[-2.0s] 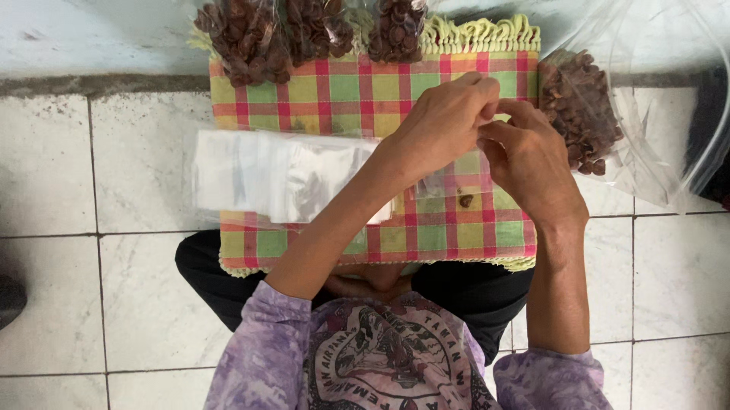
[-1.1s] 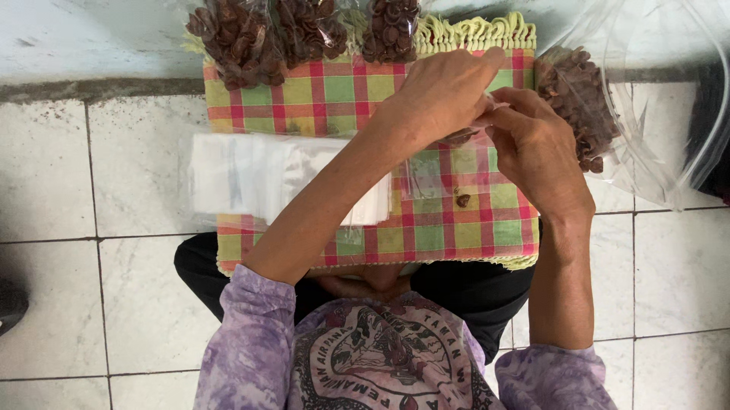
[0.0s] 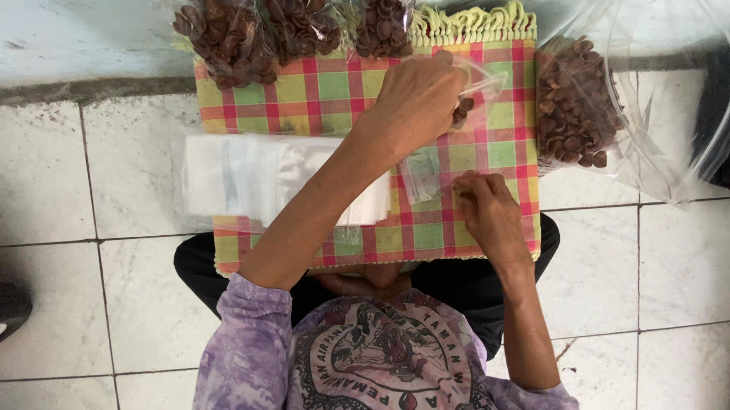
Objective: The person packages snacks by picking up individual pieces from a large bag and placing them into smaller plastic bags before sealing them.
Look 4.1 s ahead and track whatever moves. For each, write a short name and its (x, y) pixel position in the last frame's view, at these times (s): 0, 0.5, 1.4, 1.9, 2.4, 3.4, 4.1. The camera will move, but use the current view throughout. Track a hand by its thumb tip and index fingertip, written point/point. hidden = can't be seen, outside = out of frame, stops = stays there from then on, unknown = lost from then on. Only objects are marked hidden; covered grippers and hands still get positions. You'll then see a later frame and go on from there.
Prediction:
small clear zip bag of snacks: (472, 100) (475, 120) (455, 141) (453, 138) (431, 108) (415, 97) (276, 81)
empty clear plastic bag: (431, 173) (431, 173) (431, 173) (431, 173) (431, 173) (431, 173) (356, 179)
left hand: (436, 100)/(443, 103) (461, 124)/(456, 118) (455, 135)/(457, 131) (438, 169)/(447, 119) (424, 148)/(427, 108) (420, 133)/(410, 105) (307, 114)/(279, 78)
right hand: (470, 203)/(461, 181) (511, 102)/(534, 93) (486, 144)/(485, 138) (501, 142)/(496, 136) (569, 108)/(599, 71) (502, 173)/(508, 148) (411, 191)/(400, 170)

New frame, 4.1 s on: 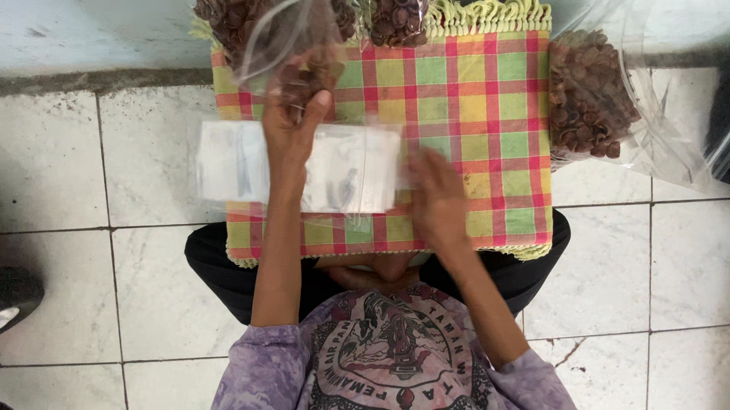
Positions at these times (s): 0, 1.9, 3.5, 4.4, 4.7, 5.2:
small clear zip bag of snacks: (294, 59) (350, 86) (461, 122) (491, 89) (491, 91) (493, 97)
large clear bag of brown snacks: (600, 96) (593, 72) (611, 108) (611, 112) (674, 97) (674, 97)
empty clear plastic bag: (371, 159) (342, 154) stops
left hand: (325, 93)/(298, 57) (370, 129)/(357, 105) (462, 163)/(451, 131) (491, 122)/(480, 86) (488, 123)/(479, 89) (509, 135)/(480, 72)
right hand: (423, 177)/(413, 155) outside outside (626, 93)/(626, 93) (609, 43)/(587, 65) (547, 113)/(572, 75)

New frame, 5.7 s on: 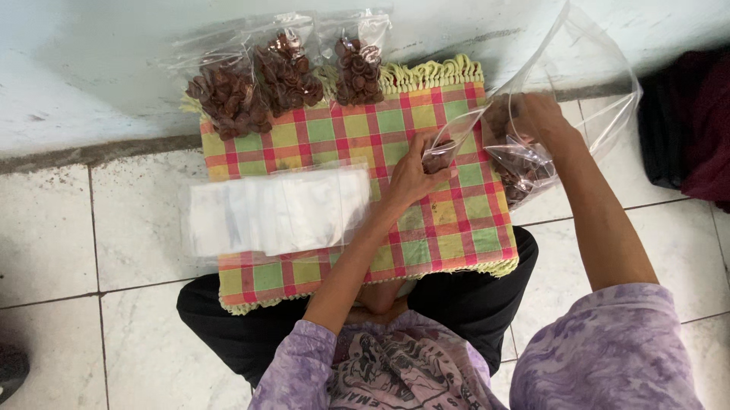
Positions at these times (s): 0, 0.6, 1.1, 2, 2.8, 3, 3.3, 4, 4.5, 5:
small clear zip bag of snacks: (447, 145) (447, 142) (435, 161) (443, 146) (452, 148) (453, 146) (464, 140) (481, 133) (483, 129) (495, 124)
handful of brown snacks: hidden hidden hidden hidden hidden (527, 95) (557, 95) (577, 93) (585, 89) (586, 83)
left hand: (459, 174)/(437, 134) (456, 167)/(437, 130) (442, 203)/(437, 118) (447, 156)/(442, 140) (454, 167)/(442, 136) (457, 161)/(449, 131) (467, 155)/(461, 127) (489, 145)/(478, 114) (492, 140)/(478, 118) (504, 134)/(479, 106)
right hand: (507, 126)/(515, 116) (494, 120)/(477, 108) (454, 177)/(453, 177) (553, 95)/(556, 98) (494, 134)/(508, 110) (511, 118)/(520, 98) (549, 84)/(566, 64) (598, 76)/(601, 83) (609, 69)/(605, 71) (613, 59)/(607, 64)

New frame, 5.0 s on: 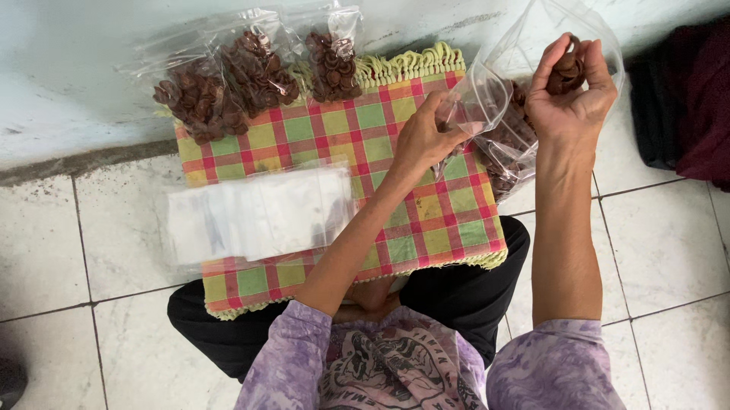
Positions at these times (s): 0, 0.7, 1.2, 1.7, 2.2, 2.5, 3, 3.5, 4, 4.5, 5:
small clear zip bag of snacks: (471, 116) (492, 121) (490, 112) (490, 113) (506, 95) (504, 100) (509, 102) (505, 106) (516, 102) (523, 93) (525, 92)
handful of brown snacks: (565, 68) (562, 73) (572, 63) (558, 68) (558, 83) (559, 87) (554, 91) (555, 78) (577, 45) (582, 48) (574, 53)
left hand: (480, 126)/(456, 98) (508, 146)/(471, 90) (500, 127)/(461, 67) (504, 126)/(475, 81) (516, 97)/(473, 59) (493, 123)/(478, 65) (524, 116)/(483, 59) (512, 118)/(477, 60) (520, 118)/(494, 58) (530, 113)/(500, 52) (528, 113)/(503, 52)
right hand: (591, 42)/(585, 47) (597, 40)/(584, 46) (603, 22)/(597, 26) (568, 29)/(577, 25) (537, 39)/(538, 49) (540, 74)/(541, 55) (530, 75)/(535, 59) (546, 45)/(549, 48) (590, 15)/(584, 20) (603, 19)/(575, 27) (579, 31)/(581, 30)

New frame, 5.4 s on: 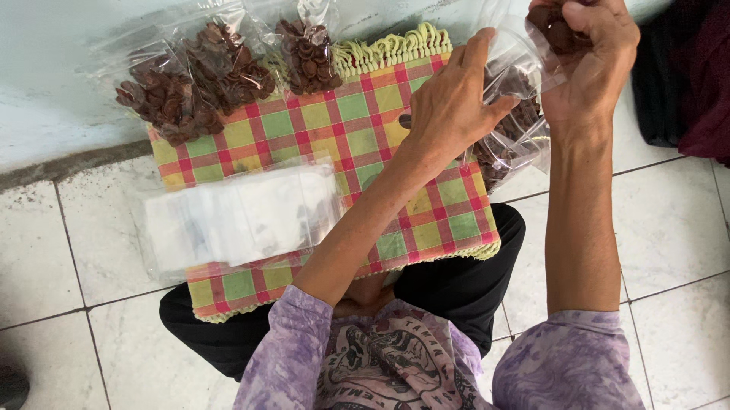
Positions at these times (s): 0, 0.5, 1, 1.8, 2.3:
handful of brown snacks: (558, 27) (566, 36) (552, 36) (547, 49) hidden
right hand: (568, 18)/(566, 7) (572, 7)/(562, 10) (563, 3)/(526, 8) (542, 19)/(552, 3) (527, 23)/outside

